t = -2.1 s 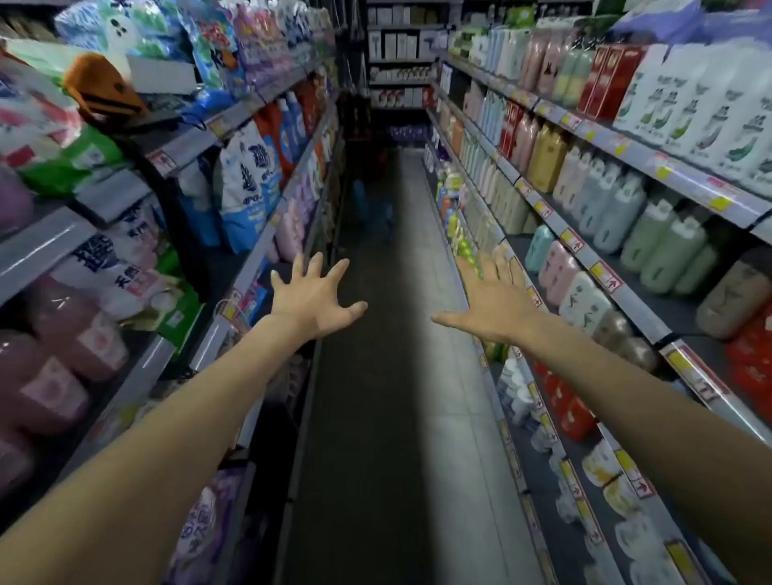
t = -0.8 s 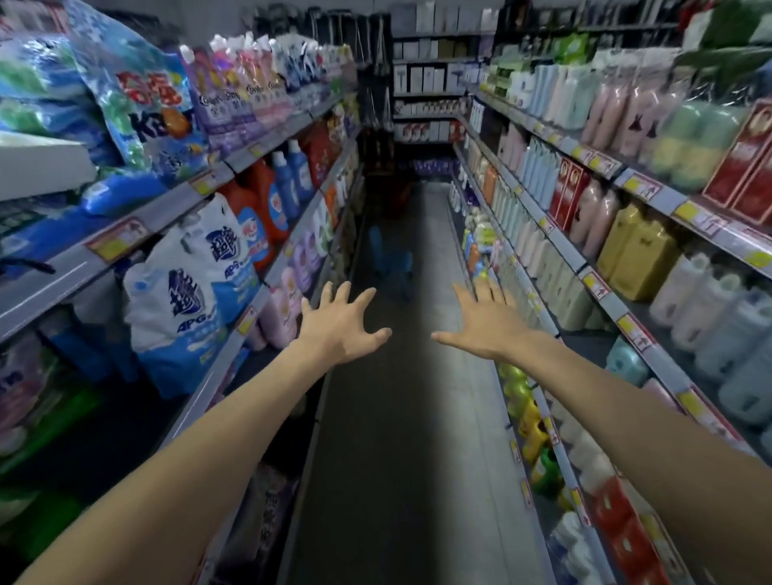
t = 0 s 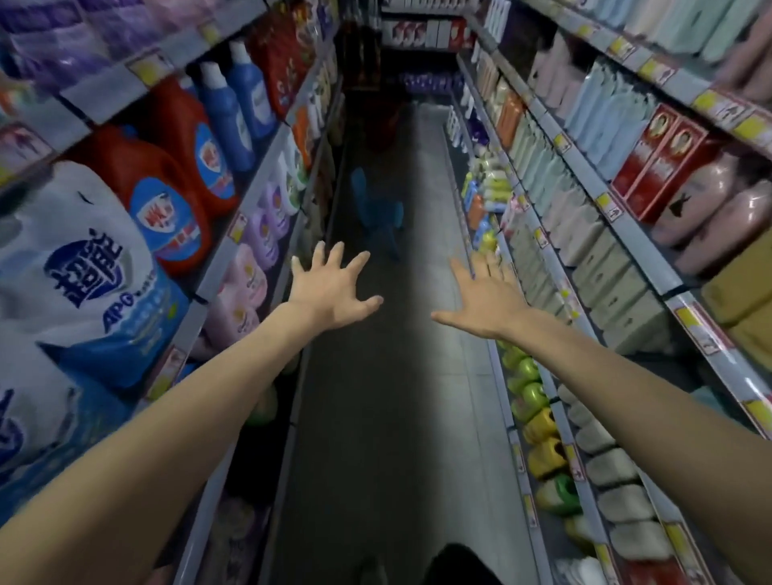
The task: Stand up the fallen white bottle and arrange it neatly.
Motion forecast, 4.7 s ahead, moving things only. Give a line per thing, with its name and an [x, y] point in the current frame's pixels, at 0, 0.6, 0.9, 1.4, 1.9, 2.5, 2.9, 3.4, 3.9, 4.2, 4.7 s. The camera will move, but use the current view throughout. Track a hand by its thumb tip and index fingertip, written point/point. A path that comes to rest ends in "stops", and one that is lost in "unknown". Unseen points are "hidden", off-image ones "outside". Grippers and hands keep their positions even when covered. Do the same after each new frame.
left hand: [381, 297]/[365, 248] [400, 208]/[393, 179] [402, 178]/[394, 156] [389, 137]/[383, 122] [415, 118]/[415, 106] [458, 111]/[467, 104] [466, 121]/[482, 118] [459, 124]/[479, 123] [461, 139]/[478, 144] [457, 156]/[471, 163] [454, 191]/[465, 191]
right hand: [430, 310]/[456, 252] [441, 215]/[457, 184] [433, 183]/[447, 159] [409, 139]/[426, 122] [428, 123]/[446, 111] [464, 114]/[484, 120] [474, 120]/[489, 134] [466, 129]/[482, 142] [462, 145]/[469, 161] [459, 162]/[465, 176] [456, 194]/[466, 203]

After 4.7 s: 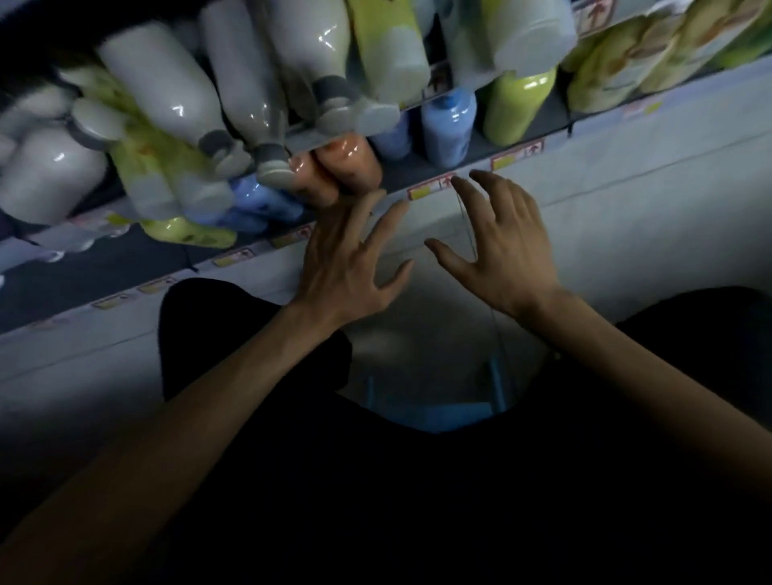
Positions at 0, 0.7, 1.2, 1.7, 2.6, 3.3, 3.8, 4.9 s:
white pump bottle with butterfly print: [54, 171] [54, 171] [54, 171] [54, 171] [52, 162] outside outside outside
white pump bottle with butterfly print: hidden hidden outside outside outside outside outside [11, 118]
left hand: [408, 254]/[395, 195] [368, 288]/[338, 246] [262, 322]/[205, 283] [124, 319]/[41, 279] [96, 196]/[0, 152] [22, 186]/outside outside [79, 191]/[42, 181]
right hand: [435, 236]/[466, 180] [396, 279]/[412, 231] [304, 305]/[282, 247] [146, 302]/[98, 261] [88, 167]/[50, 132] [79, 200]/outside [81, 244]/[24, 199] [98, 105]/[80, 85]

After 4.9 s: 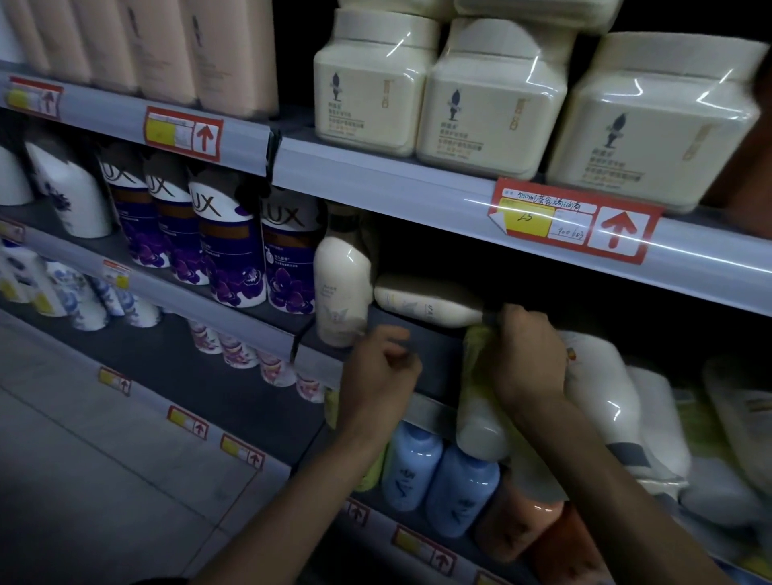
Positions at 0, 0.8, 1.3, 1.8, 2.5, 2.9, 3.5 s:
white pump bottle with butterfly print: [434, 302] [417, 301] [387, 279] [394, 267] [424, 281] stops
white pump bottle with grey collar: [601, 396] [601, 396] [601, 396] [601, 396] [601, 396] [548, 401] [565, 404]
yellow tube bottle with white cap: [480, 392] [480, 392] [480, 392] [480, 392] [480, 392] [526, 396] [502, 388]
left hand: [408, 362]/[408, 339] [447, 323]/[406, 281] [405, 296]/[380, 289] [388, 325]/[396, 309] [462, 388]/[468, 364] [527, 474]/[504, 402] [472, 388]/[433, 343]
right hand: [506, 344]/[505, 327] [484, 315]/[479, 289] [396, 321]/[408, 302] [383, 300]/[416, 302] [586, 408]/[544, 366] [574, 454]/[531, 377] [571, 436]/[550, 358]

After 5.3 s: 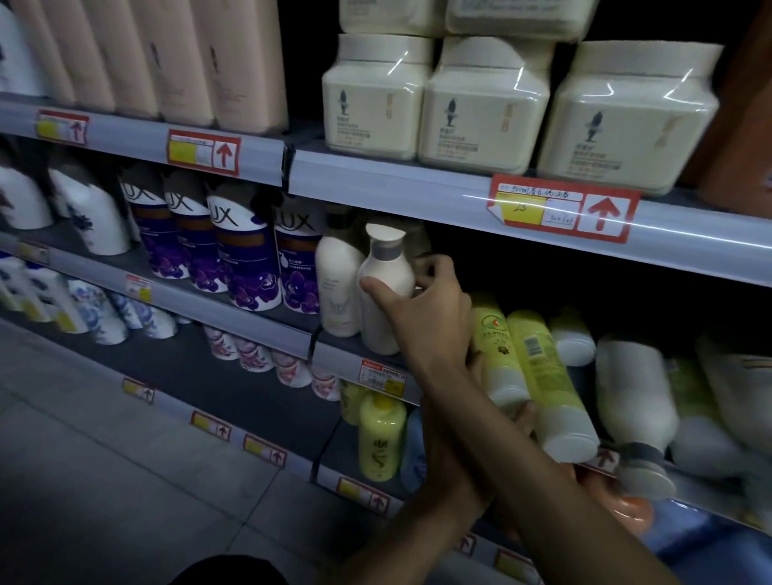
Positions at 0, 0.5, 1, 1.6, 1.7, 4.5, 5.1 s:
white pump bottle with striped label: [635, 396] [635, 396] [635, 396] [637, 382] [635, 383] [441, 295] [437, 292]
yellow tube bottle with white cap: hidden hidden [512, 361] [539, 366] [541, 366] [544, 373] [559, 366]
right hand: [364, 276]/[412, 264] [382, 292]/[413, 267] [502, 338]/[505, 314] [698, 513]/[641, 432] [674, 498]/[631, 423] [438, 293]/[468, 276] [587, 379]/[581, 355]

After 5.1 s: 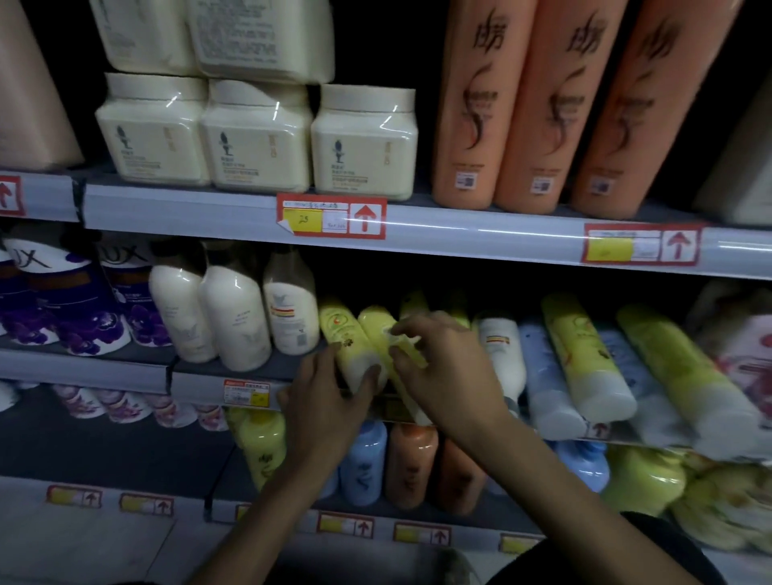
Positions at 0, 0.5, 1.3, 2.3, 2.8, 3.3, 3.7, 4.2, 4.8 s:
white pump bottle with striped label: [502, 358] [499, 358] [501, 360] [453, 340] [378, 333] [314, 327] [298, 321] [306, 317] [311, 319]
yellow tube bottle with white cap: [350, 345] [362, 347] [365, 346] [403, 345] [422, 344] stops
left hand: [372, 368]/[345, 346] [385, 361]/[352, 339] [381, 356]/[355, 347] [453, 375]/[419, 344] unknown
right hand: [394, 352]/[392, 333] [543, 424]/[502, 387] [514, 394]/[487, 382] [483, 383]/[461, 338] unknown

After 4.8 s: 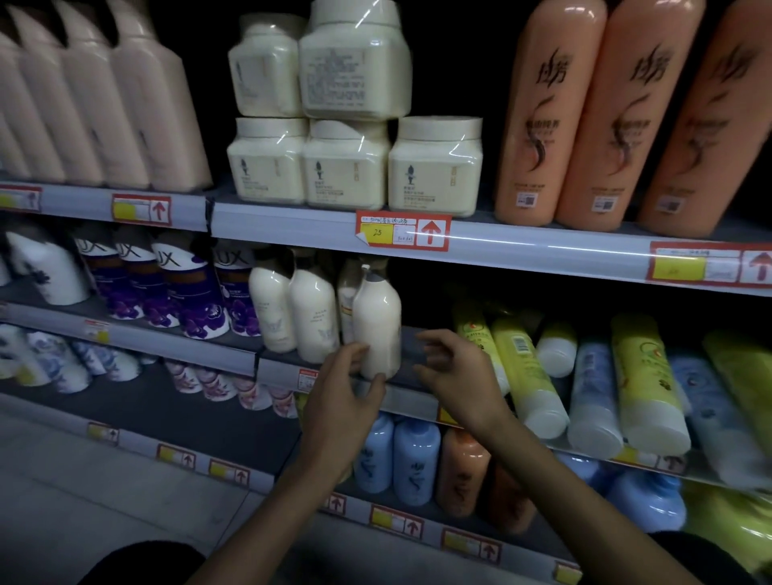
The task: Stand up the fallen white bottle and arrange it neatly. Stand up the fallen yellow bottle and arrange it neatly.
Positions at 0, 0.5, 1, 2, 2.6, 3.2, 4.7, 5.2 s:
yellow tube bottle with white cap: [480, 346] [480, 346] [479, 344] [464, 331] [458, 310] [449, 301] [445, 302] hidden
large yellow tube bottle with white cap: [648, 384] [648, 384] [648, 384] [648, 384] [648, 384] [648, 384] [648, 384] outside
left hand: [382, 374]/[370, 345] [451, 386]/[443, 350] [503, 362]/[471, 376] [474, 357]/[468, 366] [450, 353]/[455, 333] [434, 348]/[431, 317] [459, 547]/[464, 519] outside
right hand: [415, 369]/[418, 338] [516, 378]/[505, 352] [522, 397]/[508, 376] [460, 344]/[470, 359] [442, 342]/[460, 333] [434, 327]/[448, 328] outside outside

